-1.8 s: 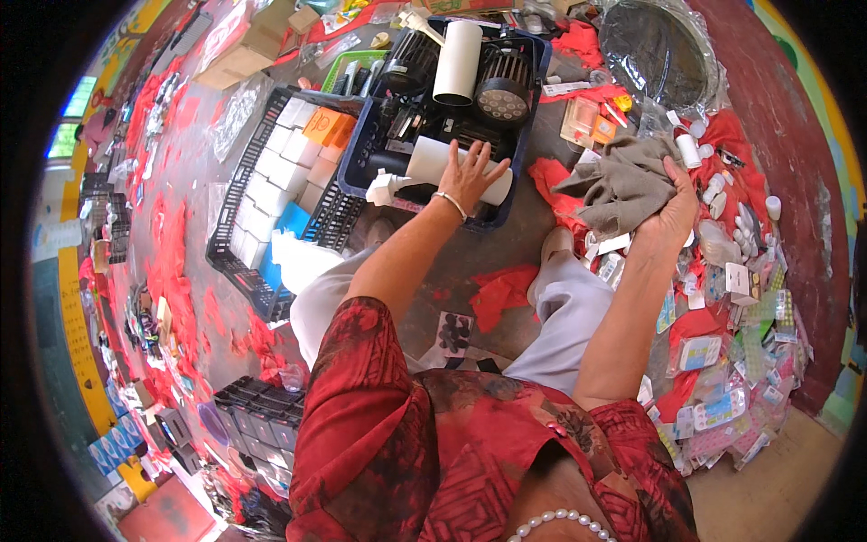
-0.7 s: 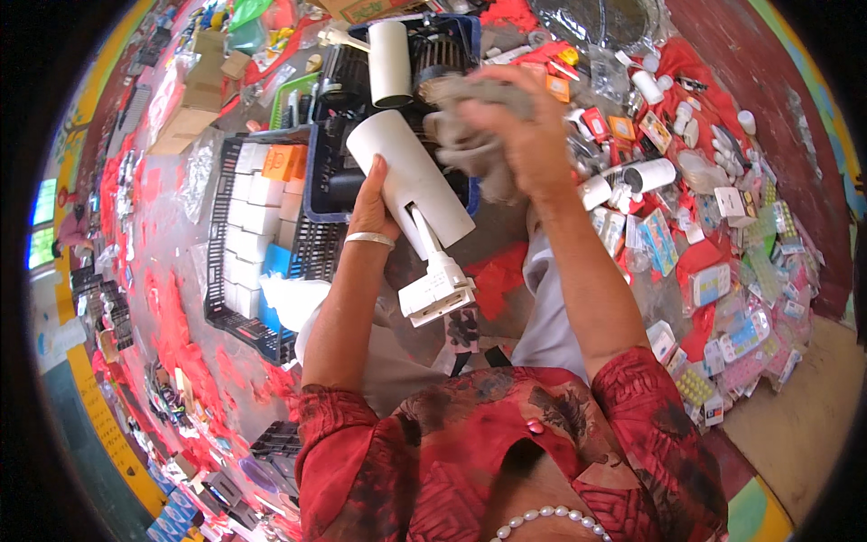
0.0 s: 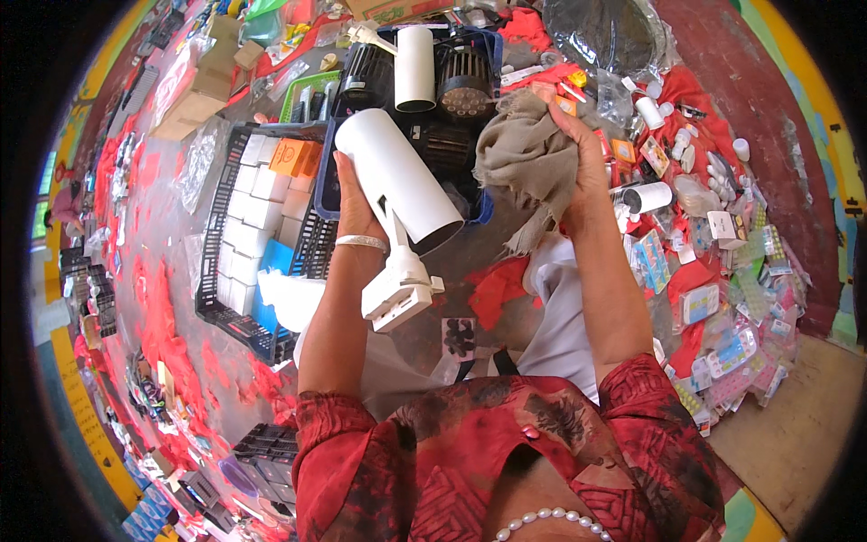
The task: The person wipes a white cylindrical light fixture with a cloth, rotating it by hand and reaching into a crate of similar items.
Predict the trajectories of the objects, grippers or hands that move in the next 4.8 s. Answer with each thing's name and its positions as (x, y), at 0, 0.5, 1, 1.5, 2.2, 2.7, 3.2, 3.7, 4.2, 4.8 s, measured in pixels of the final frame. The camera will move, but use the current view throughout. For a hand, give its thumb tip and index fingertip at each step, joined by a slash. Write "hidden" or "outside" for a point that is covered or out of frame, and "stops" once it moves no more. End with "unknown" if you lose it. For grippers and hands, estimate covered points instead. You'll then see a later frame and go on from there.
large white cylindrical track light: (398, 183) (425, 193) (444, 197) (443, 195) (448, 182) (511, 151) (516, 152) (470, 180) (453, 178) (435, 167)
gray-brown cloth: (526, 163) (486, 195) (443, 215) (538, 151) (504, 209) (446, 181) (443, 176) (424, 181) (414, 198) (474, 158)
left hand: (340, 149)/(387, 140) (385, 156)/(427, 158) (403, 162)/(451, 162) (400, 160)/(455, 160) (398, 149)/(441, 148) (394, 174)/(412, 163) (396, 160)/(449, 157) (428, 170)/(445, 156) (391, 162)/(448, 153) (384, 161)/(430, 146)
right hand: (553, 105)/(526, 105) (489, 139)/(467, 148) (440, 219)/(431, 194) (562, 97)/(547, 98) (466, 152)/(440, 158) (528, 113)/(489, 115) (544, 119)/(504, 117) (459, 165)/(467, 146) (555, 107)/(474, 120) (512, 164)/(497, 157)

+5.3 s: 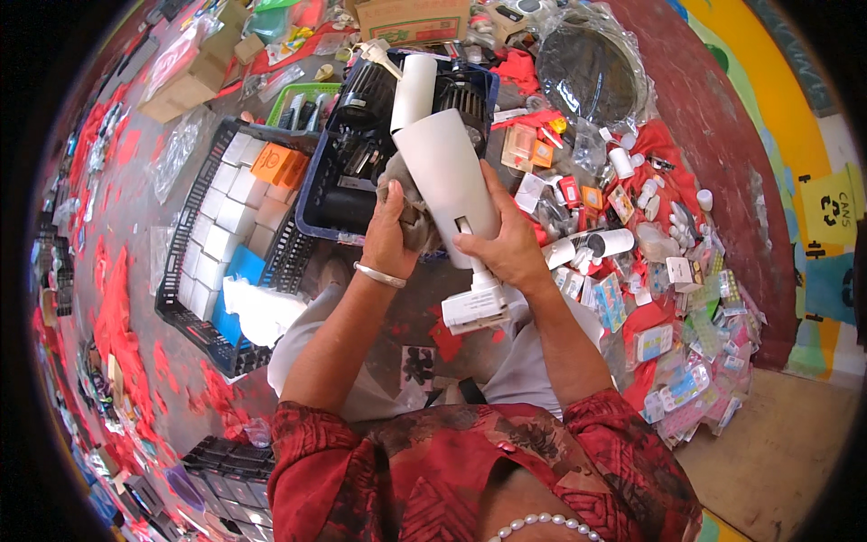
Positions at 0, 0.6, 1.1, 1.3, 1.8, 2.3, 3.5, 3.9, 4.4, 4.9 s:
large white cylindrical track light: (448, 187) (427, 188) (462, 162) (456, 186) (446, 199) (436, 172) (393, 210) (402, 221) (435, 217) (415, 234)
gray-brown cloth: (409, 203) (468, 212) (431, 215) (424, 201) (350, 201) (405, 223) (435, 193) (451, 231) (479, 204) (487, 212)
left hand: (388, 181)/(409, 166) (383, 186)/(421, 178) (441, 213)/(437, 195) (450, 230)/(450, 197) (330, 169)/(328, 160) (397, 187)/(404, 174) (347, 199)/(398, 179) (352, 203)/(416, 201) (410, 207)/(436, 205) (382, 226)/(437, 209)
right hand: (461, 237)/(478, 161) (451, 253)/(495, 180) (477, 222)/(514, 167) (472, 227)/(500, 180) (516, 213)/(492, 204) (511, 192)/(467, 192) (509, 181)/(499, 159) (441, 202)/(428, 200) (471, 186)/(470, 198) (532, 157)/(510, 158)

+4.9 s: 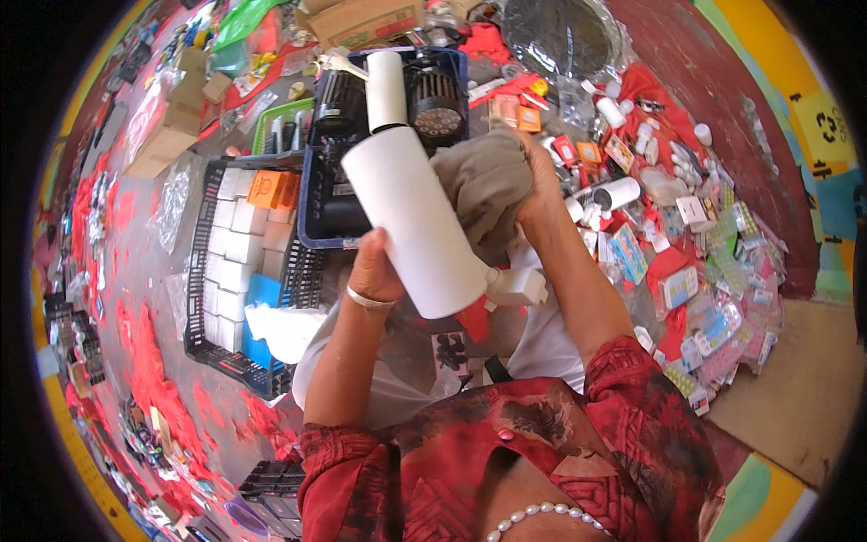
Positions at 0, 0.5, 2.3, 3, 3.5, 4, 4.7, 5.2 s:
large white cylindrical track light: (415, 222) (405, 212) (455, 249) (415, 209) (415, 201) (415, 201) (407, 205) (398, 210)
gray-brown cloth: (484, 187) (445, 204) (550, 163) (580, 175) (578, 176) (563, 178) (494, 324) (478, 304)
left hand: (379, 221)/(432, 194) (377, 195)/(412, 189) (448, 282)/(442, 215) (410, 217)/(437, 183) (352, 199)/(329, 197) (379, 242)/(389, 243) (495, 303)/(483, 302) (469, 280)/(463, 287)
right hand: (517, 124)/(496, 129) (452, 237)/(441, 211) (557, 130)/(551, 114) (607, 132)/(606, 128) (603, 131)/(601, 127) (575, 133)/(565, 127) (420, 195)/(433, 146) (469, 133)/(409, 151)

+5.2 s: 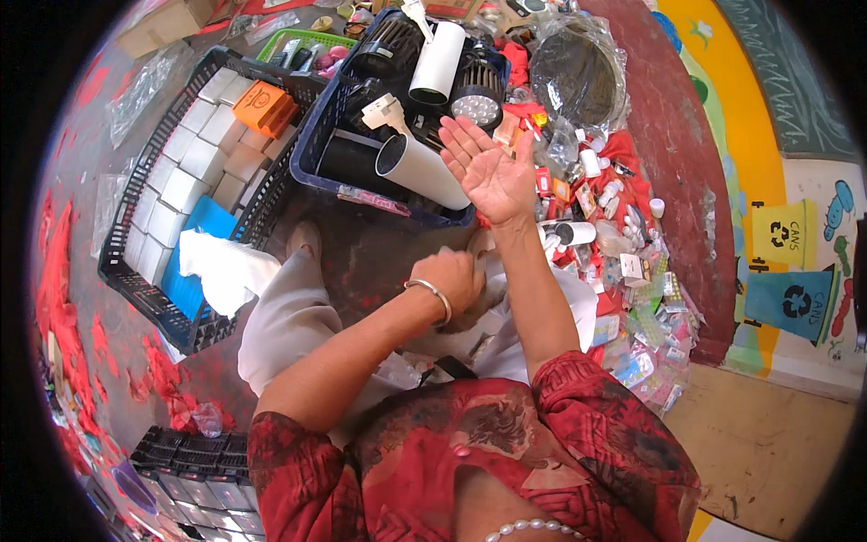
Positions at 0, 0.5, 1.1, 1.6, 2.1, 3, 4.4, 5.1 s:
large white cylindrical track light: (425, 172) (425, 172) (461, 151) (474, 171) (474, 179) (447, 165) (464, 165) (438, 170)
gray-brown cloth: (474, 291) (455, 275) (451, 300) (456, 304) (455, 306) (450, 315) (446, 324) (428, 330)
left hand: (475, 264)/(458, 271) (460, 250)/(444, 255) (468, 290)/(453, 287) (473, 293)/(456, 292) (471, 303)/(456, 298) (467, 313)/(450, 307) (460, 330)/(449, 319) (452, 334)/(434, 328)
right hand: (527, 131)/(460, 122) (484, 193)/(492, 163) (451, 140)/(479, 111) (509, 152)/(509, 140) (517, 171)/(511, 151) (475, 132)/(443, 124) (503, 166)/(499, 162) (466, 198)/(463, 202)

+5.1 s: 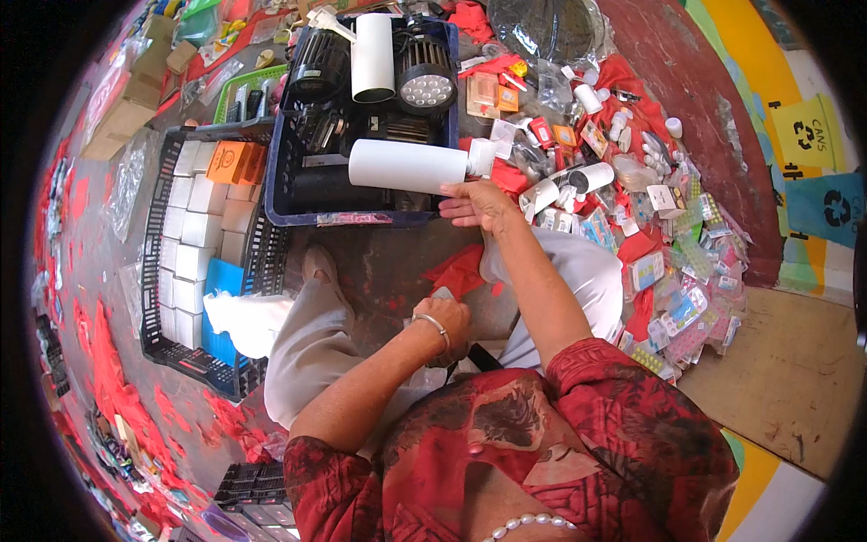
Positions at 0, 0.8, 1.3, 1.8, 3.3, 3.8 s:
large white cylindrical track light: (409, 167) (434, 130) (418, 182) (414, 187) (410, 183) (435, 180)
gray-brown cloth: (444, 328) (444, 318) (443, 312) (441, 311) (439, 313) (380, 232)
left hand: (468, 328)/(451, 324) (469, 324)/(452, 321) (465, 324)/(451, 321) (464, 324)/(449, 320) (458, 330)/(445, 326) (373, 194)/(394, 181)
right hand: (444, 186)/(447, 188) (457, 155)/(444, 115) (440, 196)/(414, 158) (429, 205)/(407, 169) (400, 197)/(388, 167) (424, 224)/(423, 148)

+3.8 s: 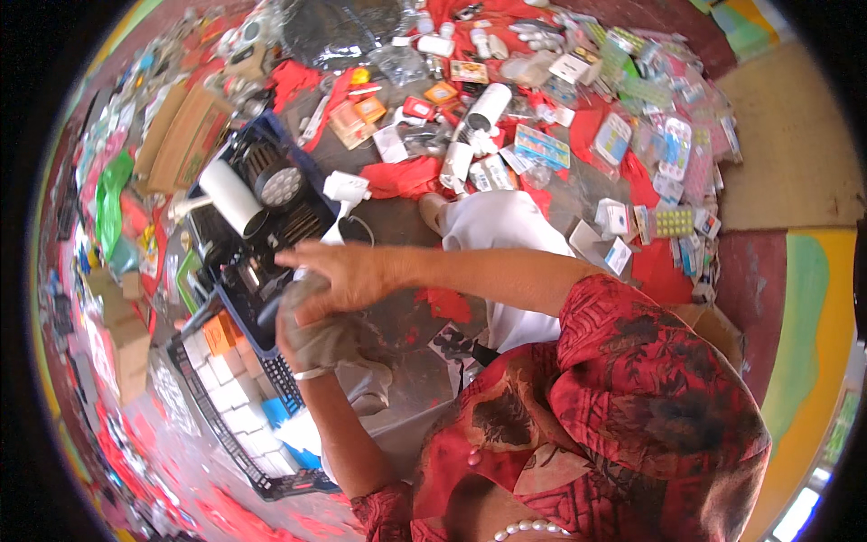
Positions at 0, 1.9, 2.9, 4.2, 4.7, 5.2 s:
gray-brown cloth: (320, 325) (286, 320) (312, 308) (363, 326) (349, 374) (332, 396)
short off-white cylindrical track light: (457, 164) (457, 164) (457, 171) (500, 67) (282, 314) (276, 362)
left hand: (294, 306)/(300, 284) (310, 293)/(298, 282) (323, 274)/(308, 292) (324, 296)/(338, 287) (303, 369)/(308, 298) (277, 390)/(280, 341)
right hand: (303, 327)/(278, 266) (275, 297)/(276, 259) (457, 191)/(465, 188) (523, 105)/(525, 102) (346, 298)/(342, 290) (325, 335)/(323, 335)

